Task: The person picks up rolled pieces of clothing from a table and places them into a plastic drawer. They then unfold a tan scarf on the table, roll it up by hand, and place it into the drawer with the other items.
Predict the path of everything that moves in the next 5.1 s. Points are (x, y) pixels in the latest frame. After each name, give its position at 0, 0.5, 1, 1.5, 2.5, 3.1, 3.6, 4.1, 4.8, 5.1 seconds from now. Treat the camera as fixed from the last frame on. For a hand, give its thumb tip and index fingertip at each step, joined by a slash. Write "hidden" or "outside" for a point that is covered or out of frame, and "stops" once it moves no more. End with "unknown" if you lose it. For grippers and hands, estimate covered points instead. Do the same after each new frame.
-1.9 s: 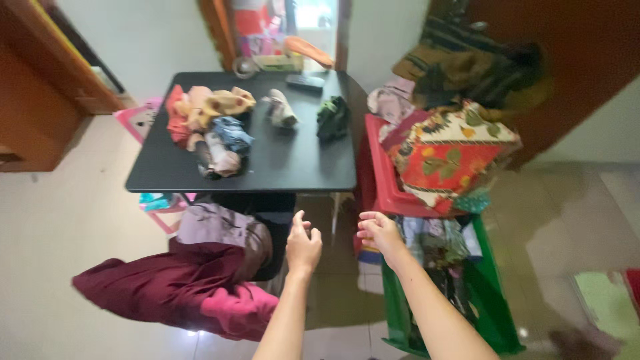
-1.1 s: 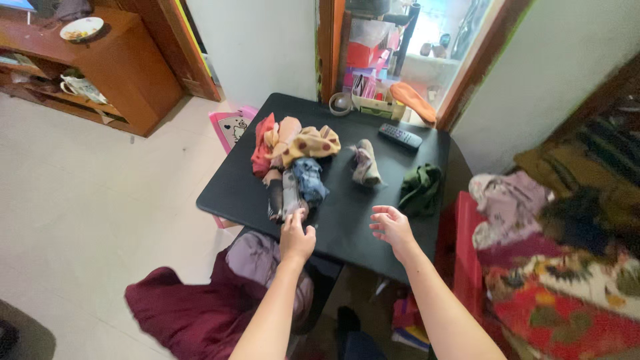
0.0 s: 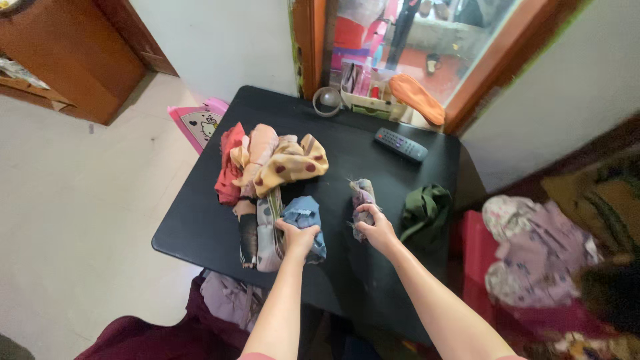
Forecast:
rolled blue cloth: (304, 224) (319, 340) outside outside outside outside outside stops
rolled gray-purple floral cloth: (363, 207) (367, 322) outside outside hidden hidden hidden hidden outside outside
left hand: (316, 226)/(278, 216) (327, 313)/(327, 286) outside outside outside outside outside outside outside outside
right hand: (359, 224)/(358, 210) (365, 296)/(365, 293) outside outside outside outside outside outside outside outside

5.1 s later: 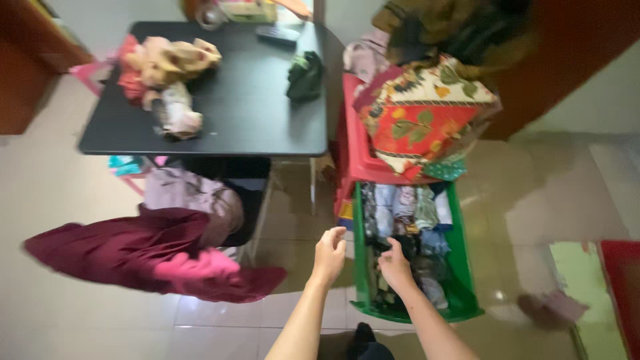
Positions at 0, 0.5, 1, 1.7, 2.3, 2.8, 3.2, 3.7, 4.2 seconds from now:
rolled black and tan cloth: (157, 112) (157, 112) (157, 112) (195, 137) (205, 142) (203, 138) (209, 170) (289, 213) (358, 249)
rolled pale gray striped cloth: (180, 111) (180, 111) (180, 111) (217, 143) (225, 126) (238, 114) (259, 151) (350, 222) (436, 261)
left hand: (342, 241)/(343, 229) (228, 212)/(228, 200) (195, 151)/(193, 142) (207, 146)/(187, 143) (211, 140)/(210, 144) (206, 132)/(208, 129) (212, 163)/(213, 158) (291, 214)/(293, 206) (365, 255)/(345, 238)
right hand: (382, 257)/(389, 238) (290, 211)/(296, 190) (246, 139)/(247, 124) (213, 137)/(224, 130) (224, 125)/(224, 128) (240, 109)/(242, 116) (265, 139)/(268, 144) (356, 215)/(349, 217) (430, 266)/(432, 260)

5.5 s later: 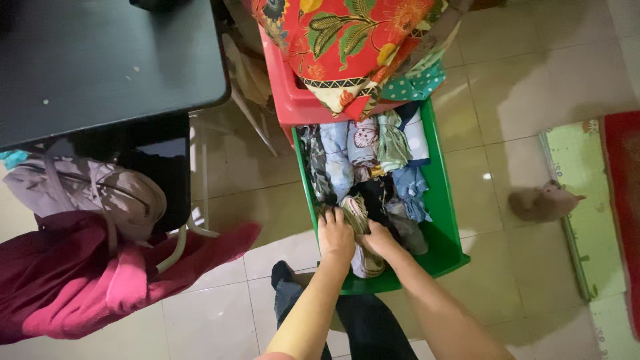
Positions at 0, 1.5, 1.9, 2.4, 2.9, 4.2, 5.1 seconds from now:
tan patterned scarf: outside outside outside outside outside (97, 3) outside
left hand: (348, 234)/(341, 222) (63, 223)/(40, 195) outside outside outside (20, 60)/(51, 65) outside
right hand: (354, 236)/(361, 221) (168, 181)/(171, 162) outside (19, 35)/(18, 29) outside (129, 31)/(146, 31) outside/(22, 16)

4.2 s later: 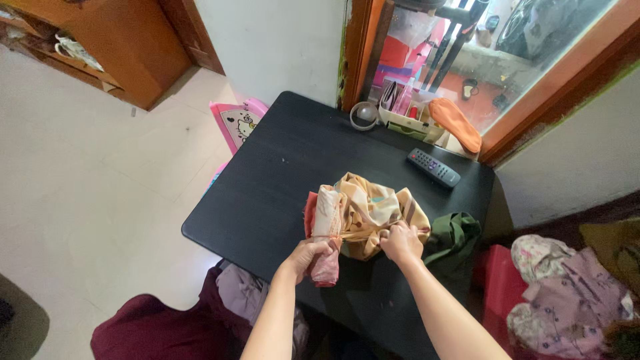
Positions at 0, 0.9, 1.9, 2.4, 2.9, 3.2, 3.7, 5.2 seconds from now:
rolled coral red cloth: (312, 225) (315, 298) outside outside outside outside outside outside
rolled peach cloth: (326, 232) (346, 299) outside outside outside outside outside outside
tan patterned scarf: (378, 213) (374, 201) stops
left hand: (328, 251)/(333, 247) (353, 316)/(357, 293) outside outside outside outside outside outside
right hand: (383, 237)/(390, 236) (389, 275)/(368, 265) outside outside outside outside outside outside

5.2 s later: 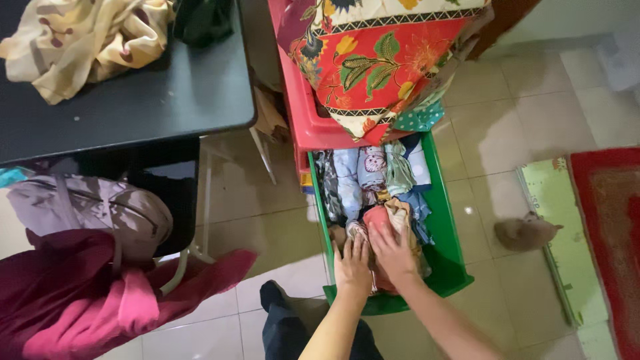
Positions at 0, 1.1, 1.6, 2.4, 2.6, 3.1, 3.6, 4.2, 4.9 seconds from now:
tan patterned scarf: (88, 42) (88, 42) (88, 42) (141, 67) (143, 68) (118, 41) (104, 65) (83, 17) outside
left hand: (368, 266)/(365, 237) (176, 169)/(171, 148) (77, 93)/(70, 75) (136, 101)/(115, 85) (117, 98)/(113, 95) outside (55, 40)/(39, 5) outside outside
right hand: (381, 251)/(370, 230) (250, 154)/(240, 143) (176, 77)/(171, 73) (179, 72)/(177, 56) (173, 69)/(176, 52) (144, 67)/(141, 22) (158, 38)/(162, 39) outside outside

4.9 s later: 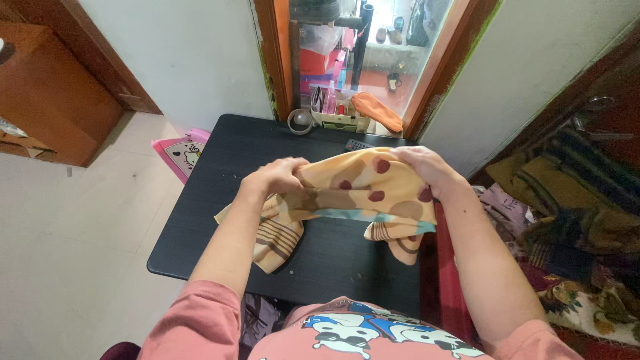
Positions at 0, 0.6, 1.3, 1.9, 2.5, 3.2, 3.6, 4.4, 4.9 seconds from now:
tan patterned scarf: (335, 192) (340, 203) (349, 214) (347, 176) (334, 161) (301, 160) (302, 191) (309, 205) (317, 208)
left hand: (303, 195)/(309, 170) (336, 197)/(373, 215) (349, 229)/(355, 220) (285, 170)/(292, 167) (236, 163)/(236, 162) (238, 183)/(205, 170) (336, 250)/(336, 230) (319, 257)/(323, 249) (320, 243)/(311, 222)
right hand: (394, 150)/(383, 156) (387, 156)/(372, 155) (385, 163)/(382, 166) (418, 168)/(415, 156) (429, 163)/(427, 158) (386, 179)/(388, 169) (342, 242)/(337, 225) (428, 234)/(429, 230) (443, 263)/(425, 245)

